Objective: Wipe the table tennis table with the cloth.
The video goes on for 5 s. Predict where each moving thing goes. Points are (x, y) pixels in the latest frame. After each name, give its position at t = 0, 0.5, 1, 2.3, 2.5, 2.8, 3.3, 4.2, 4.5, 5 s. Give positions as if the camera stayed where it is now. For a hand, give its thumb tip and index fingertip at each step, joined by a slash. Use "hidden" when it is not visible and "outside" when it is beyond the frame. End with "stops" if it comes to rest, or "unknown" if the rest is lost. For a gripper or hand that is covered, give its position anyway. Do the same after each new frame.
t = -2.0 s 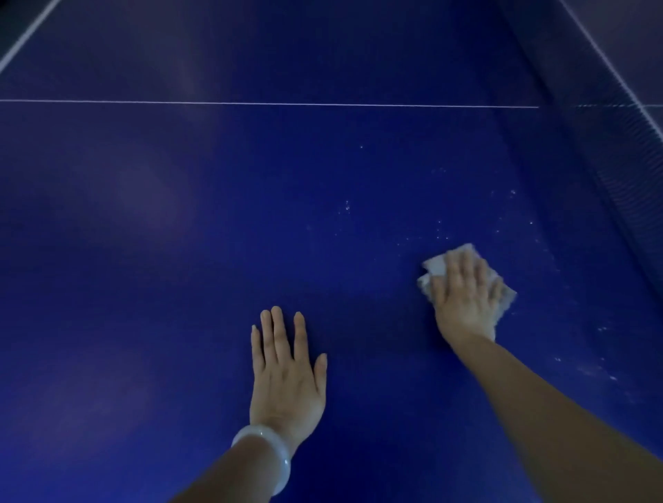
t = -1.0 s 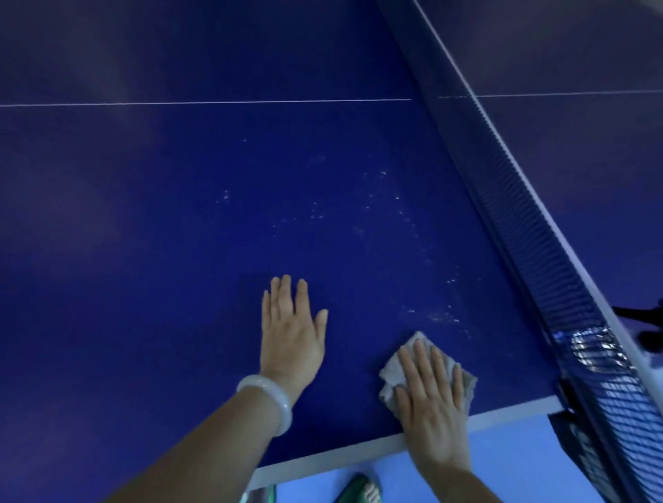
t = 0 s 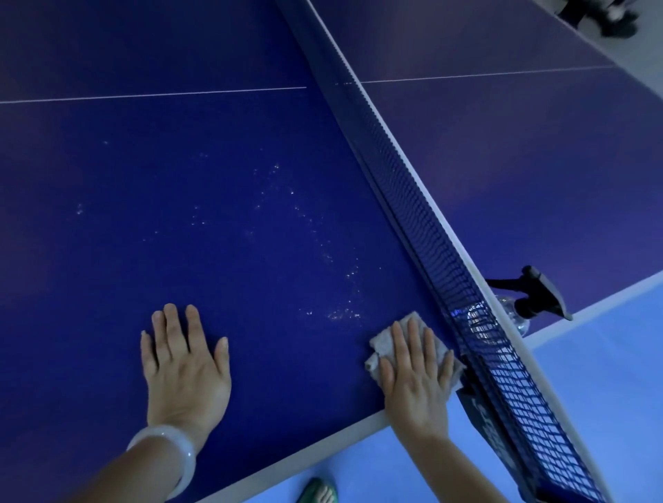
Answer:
grey cloth: (413, 358) (378, 350) (335, 290) (366, 277) (384, 335) (319, 285) (292, 324) (328, 250) (352, 211) (331, 188)
left hand: (218, 344)/(183, 315) (216, 341)/(182, 317) (218, 340)/(184, 315) (216, 338)/(184, 312) (215, 337)/(184, 314) (216, 337)/(184, 309) (213, 339)/(185, 315) (196, 258)/(165, 251) (199, 245)/(166, 242) (200, 244)/(166, 244)
right hand: (390, 356)/(402, 326) (357, 362)/(356, 327) (316, 294)/(317, 264) (351, 274)/(359, 246) (360, 332)/(375, 302) (303, 289)/(306, 256) (266, 336)/(271, 301) (309, 246)/(323, 222) (333, 203)/(350, 186) (314, 184)/(322, 168)

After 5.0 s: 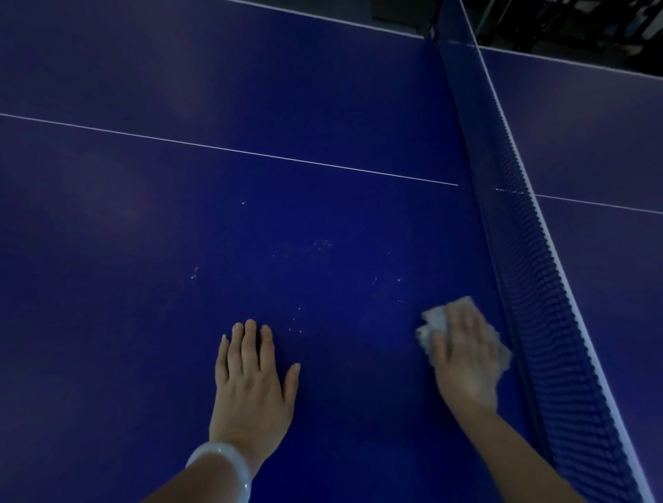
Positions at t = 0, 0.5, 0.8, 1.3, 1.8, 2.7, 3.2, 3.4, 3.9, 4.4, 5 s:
grey cloth: (463, 340) (417, 306) (471, 295) (471, 258) (378, 216) (459, 310) (459, 318) (459, 321) (474, 395) (393, 358) (389, 307)
left hand: (291, 366)/(258, 340) (291, 364)/(259, 337) (292, 366)/(260, 339) (388, 300)/(358, 268) (388, 300)/(359, 273) (385, 300)/(356, 273) (351, 351)/(333, 309) (272, 405)/(248, 358) (264, 406)/(244, 360) stops
right hand: (443, 329)/(457, 304) (400, 312)/(401, 280) (453, 285)/(466, 263) (457, 253)/(464, 233) (363, 216)/(358, 197) (440, 305)/(448, 278) (440, 314)/(449, 287) (441, 315)/(451, 289) (447, 385)/(467, 356) (378, 373)/(374, 335) (374, 336)/(379, 294)

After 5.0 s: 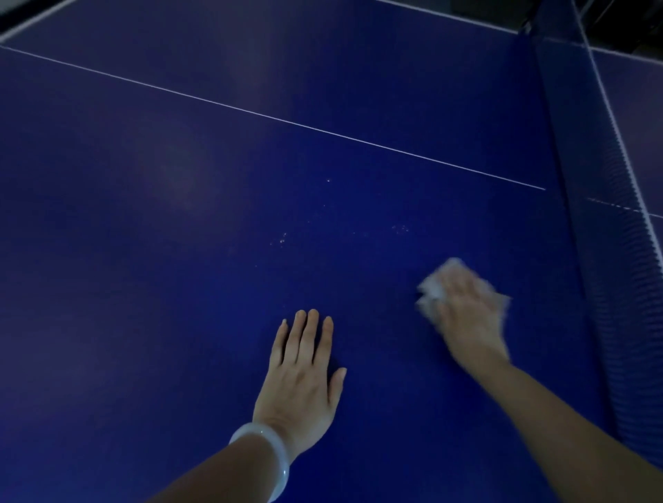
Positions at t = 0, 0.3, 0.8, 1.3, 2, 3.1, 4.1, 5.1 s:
grey cloth: (461, 299) (425, 267) (424, 384) (423, 383) (414, 343) (282, 316) (365, 218) (396, 217)
left hand: (340, 366)/(323, 325) (339, 367)/(323, 325) (338, 369)/(321, 328) (203, 315)/(189, 281) (196, 322)/(182, 283) (161, 255)/(162, 233) (170, 216)/(162, 194) (170, 220)/(166, 200)
right hand: (441, 325)/(451, 284) (404, 271)/(419, 241) (403, 370)/(431, 341) (401, 366)/(426, 339) (390, 338)/(407, 309) (262, 310)/(292, 285) (346, 216)/(364, 194) (374, 198)/(403, 195)

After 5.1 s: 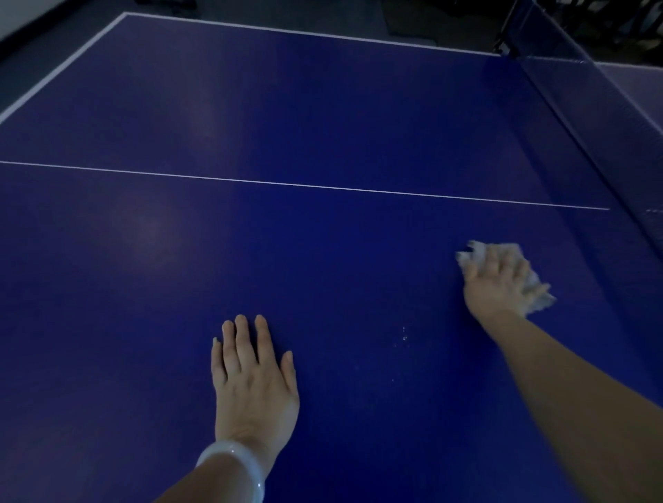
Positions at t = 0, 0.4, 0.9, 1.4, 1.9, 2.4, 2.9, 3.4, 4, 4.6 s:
grey cloth: (502, 276) (361, 323) (445, 423) (443, 419) (386, 406) (262, 478) outside outside outside outside
left hand: (284, 354)/(256, 321) (286, 353)/(256, 317) (283, 356)/(254, 324) outside/(133, 463) outside/(135, 471) outside/(129, 469) outside/(126, 469) outside outside outside
right hand: (474, 261)/(496, 248) (336, 334)/(343, 294) (419, 410)/(447, 374) (412, 407)/(439, 371) (363, 421)/(364, 378) outside/(242, 444) outside outside outside outside

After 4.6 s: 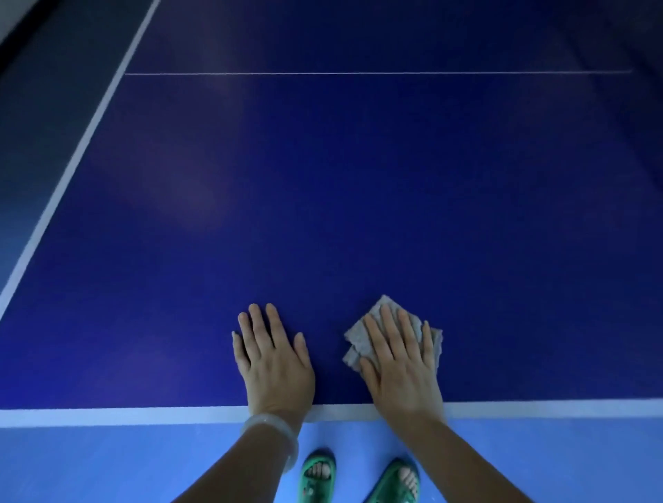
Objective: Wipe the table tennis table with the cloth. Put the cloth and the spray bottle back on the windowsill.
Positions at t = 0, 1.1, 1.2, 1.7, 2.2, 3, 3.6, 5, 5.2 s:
grey cloth: (393, 341) outside outside outside hidden outside outside outside outside
left hand: (294, 338)/(265, 313) (426, 469)/(432, 441) outside/(472, 493) outside outside outside outside outside outside
right hand: (369, 355)/(375, 319) outside outside unknown

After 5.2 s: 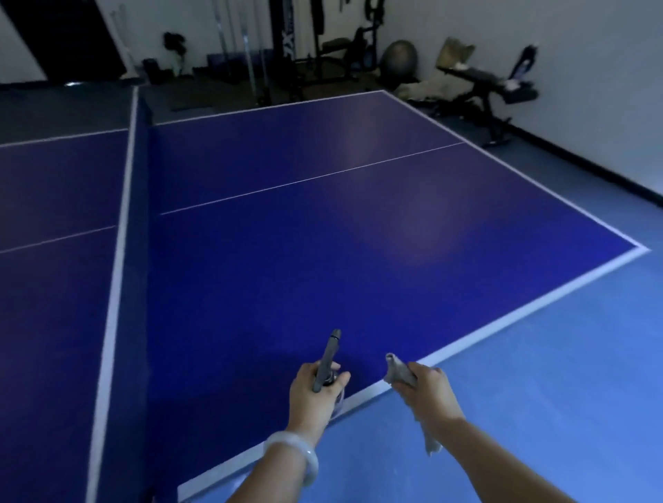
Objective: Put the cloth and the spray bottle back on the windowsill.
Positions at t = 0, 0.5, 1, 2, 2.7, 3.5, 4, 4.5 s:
grey cloth: (405, 380) outside outside hidden hidden hidden hidden hidden
clear spray bottle with black trigger: (328, 379) (626, 431) outside outside hidden hidden hidden hidden
left hand: (347, 375)/(336, 370) (660, 451)/(646, 443) outside outside unknown
right hand: (395, 380)/(402, 388) outside outside unknown

